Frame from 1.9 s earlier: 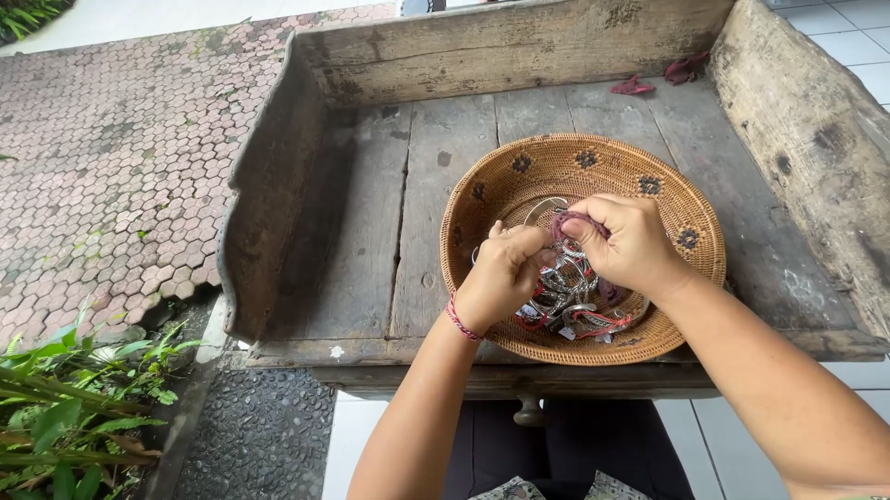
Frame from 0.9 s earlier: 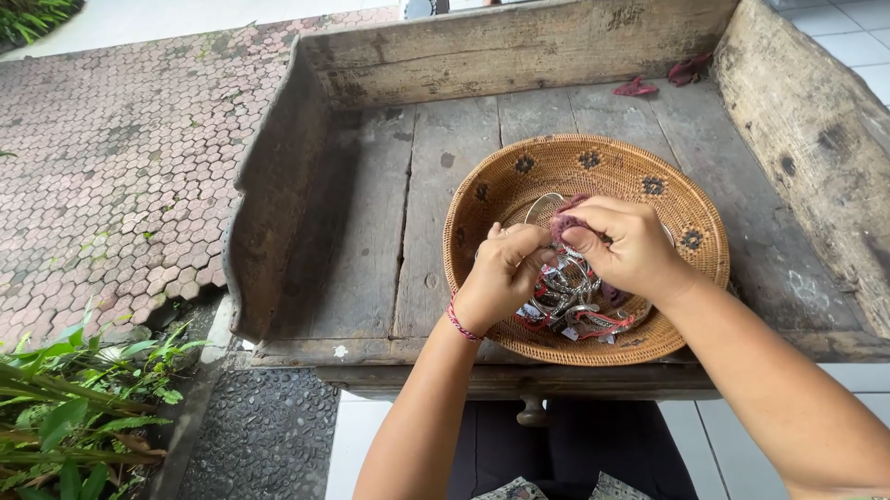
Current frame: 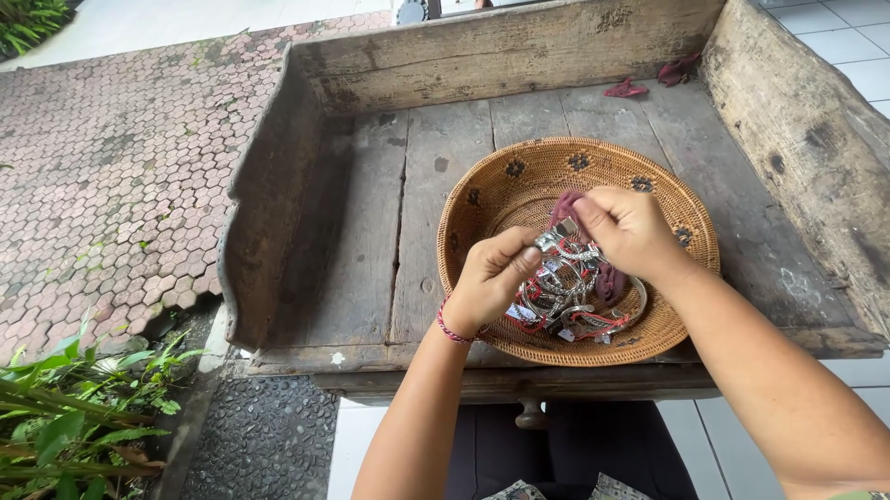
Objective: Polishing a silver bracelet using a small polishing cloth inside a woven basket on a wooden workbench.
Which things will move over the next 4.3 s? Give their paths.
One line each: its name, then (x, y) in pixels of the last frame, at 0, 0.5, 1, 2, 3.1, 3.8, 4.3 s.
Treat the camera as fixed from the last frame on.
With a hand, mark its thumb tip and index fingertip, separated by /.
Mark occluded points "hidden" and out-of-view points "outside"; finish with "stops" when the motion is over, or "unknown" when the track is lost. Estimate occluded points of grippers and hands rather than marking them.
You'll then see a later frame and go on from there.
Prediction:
small maroon polishing cloth: (565, 208) (555, 213) (547, 226) (571, 220) (579, 236) (586, 233) (569, 212)
left hand: (537, 247)/(551, 249) (555, 258)/(561, 264) (578, 254)/(568, 250) (578, 273)/(570, 237) (573, 281)/(558, 222) (581, 263)/(559, 208) (544, 237)/(540, 201)
right hand: (577, 198)/(586, 236) (559, 218)/(567, 214) (553, 238)/(550, 224) (555, 222)/(573, 222) (556, 255)/(567, 246) (564, 224)/(553, 227) (581, 209)/(566, 210)

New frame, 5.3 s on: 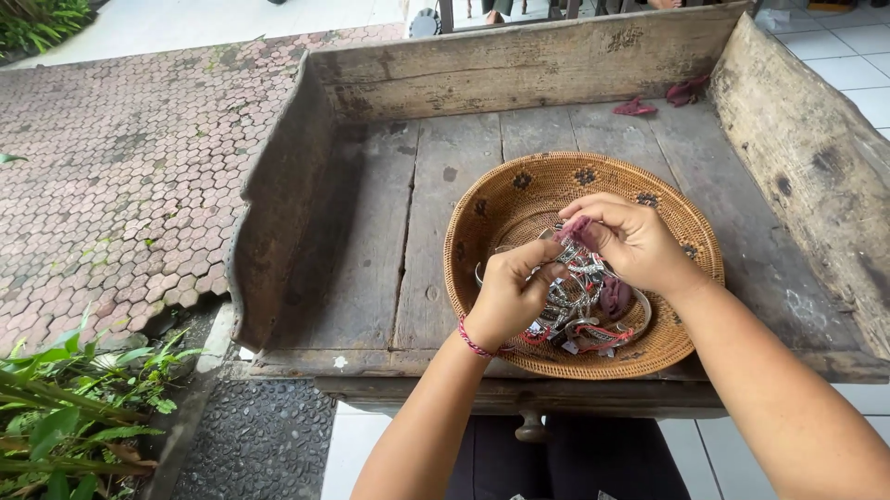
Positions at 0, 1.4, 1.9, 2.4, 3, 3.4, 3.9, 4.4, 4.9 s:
silver bracelet: (559, 243) (549, 254) (547, 249) (545, 246) (560, 250) (559, 250) (545, 252) (557, 249) (540, 251)
small maroon polishing cloth: (574, 229) (564, 242) (549, 234) (562, 232) (568, 223) (564, 220) (557, 239) (563, 224) (552, 236)
left hand: (562, 265)/(564, 262) (555, 255)/(566, 256) (550, 253)/(558, 261) (540, 251)/(553, 250) (554, 258)/(563, 254) (553, 255)/(560, 254) (548, 254)/(554, 255) (550, 255)/(559, 256) (546, 249)/(555, 254)
right hand: (577, 227)/(566, 230) (563, 244)/(550, 227) (552, 229)/(544, 241) (558, 231)/(553, 240) (568, 216)/(563, 232) (568, 214)/(561, 229) (557, 236)/(546, 230) (566, 216)/(560, 229) (552, 235)/(543, 231)

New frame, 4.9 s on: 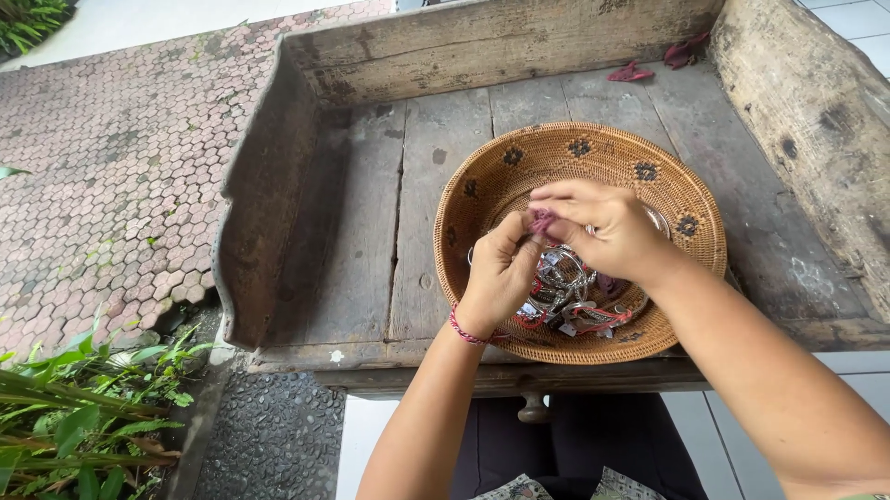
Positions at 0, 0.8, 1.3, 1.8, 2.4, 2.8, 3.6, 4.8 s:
small maroon polishing cloth: (542, 219) (541, 220) (545, 197) (543, 201) (536, 218) (539, 222) (548, 220) (550, 211)
right hand: (542, 219)/(533, 214) (541, 212)/(539, 223) (550, 188)/(554, 216) (546, 189)/(537, 205) (533, 211)/(532, 214) (535, 209)/(531, 210) (549, 204)/(545, 213) (553, 200)/(545, 208)

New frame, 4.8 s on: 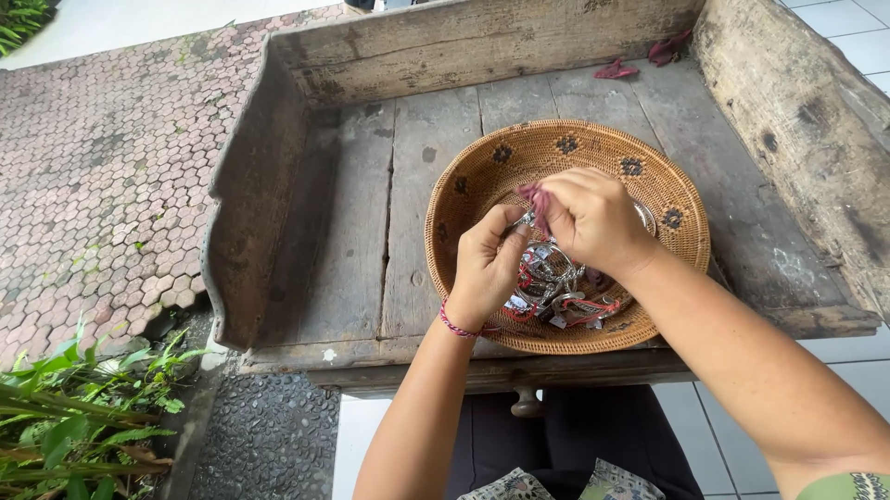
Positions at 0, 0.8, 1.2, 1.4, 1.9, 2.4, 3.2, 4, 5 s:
small maroon polishing cloth: (538, 203) (545, 197) (548, 195) (551, 207) (535, 220) (546, 214) (565, 211) (543, 231) (550, 220)
left hand: (523, 227)/(532, 224) (524, 229)/(533, 228) (524, 229)/(533, 224) (520, 228)/(532, 221) (528, 221)/(539, 220) (534, 229)/(537, 225) (535, 233)/(540, 241) stops
right hand: (541, 192)/(534, 201) (550, 180)/(540, 195) (551, 178)/(541, 190) (542, 197)/(523, 195) (531, 209)/(518, 208) (538, 205)/(541, 211) (548, 204)/(542, 206) (536, 235)/(539, 225) (543, 216)/(549, 205)

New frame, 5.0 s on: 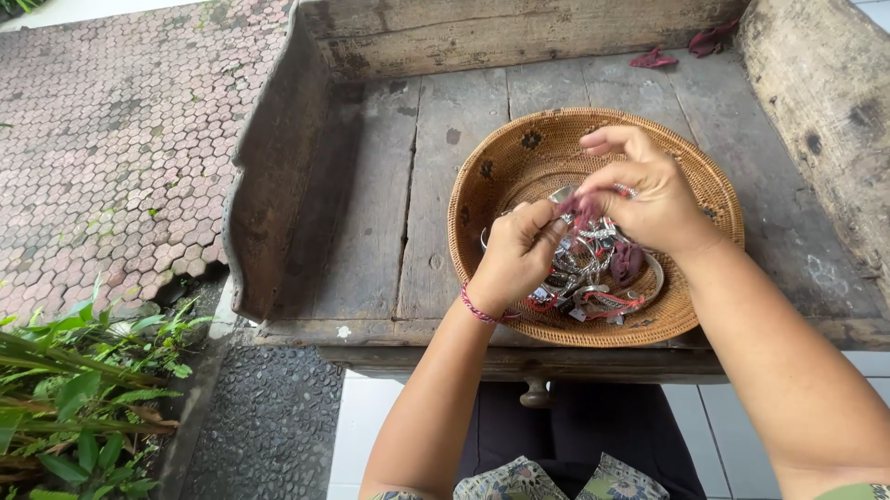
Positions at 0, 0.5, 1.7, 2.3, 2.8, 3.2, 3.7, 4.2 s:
small maroon polishing cloth: (580, 210) (570, 226) (569, 224) (568, 225) (584, 208) (584, 213) (582, 209) (567, 226)
right hand: (574, 205)/(581, 195) (562, 221)/(564, 218) (562, 223)/(564, 219) (563, 225)/(565, 220) (580, 198)/(582, 194) (572, 211)/(574, 205) (573, 203)/(578, 195) (561, 224)/(565, 216)

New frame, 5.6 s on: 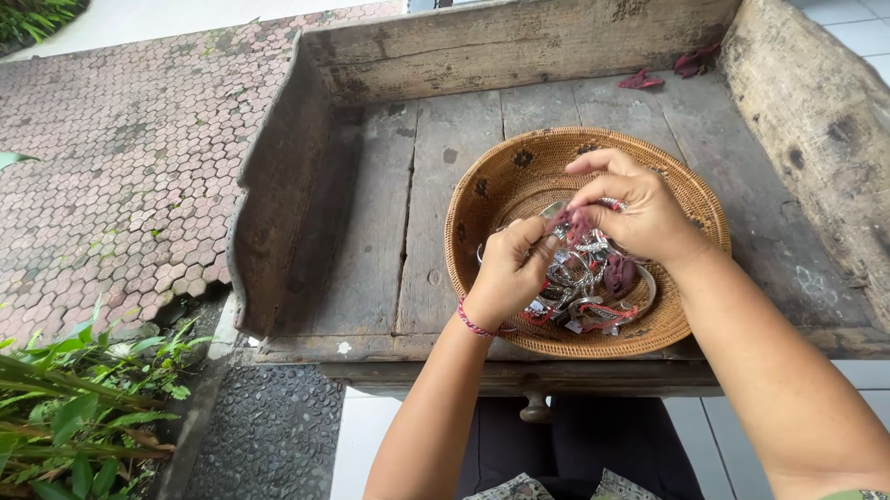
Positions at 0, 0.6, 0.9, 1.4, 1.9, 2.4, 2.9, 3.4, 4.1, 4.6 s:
small maroon polishing cloth: (574, 222) (568, 230) (573, 225) (560, 240) (577, 220) (560, 240) (580, 216) (564, 239) (567, 234) (573, 228)
right hand: (566, 217)/(570, 209) (564, 225)/(567, 217) (564, 220)/(568, 216) (554, 239)/(558, 231) (571, 214)/(573, 205) (554, 241)/(555, 231) (573, 210)/(576, 203) (556, 239)/(558, 232) (560, 228)/(563, 224) (561, 227)/(567, 220)

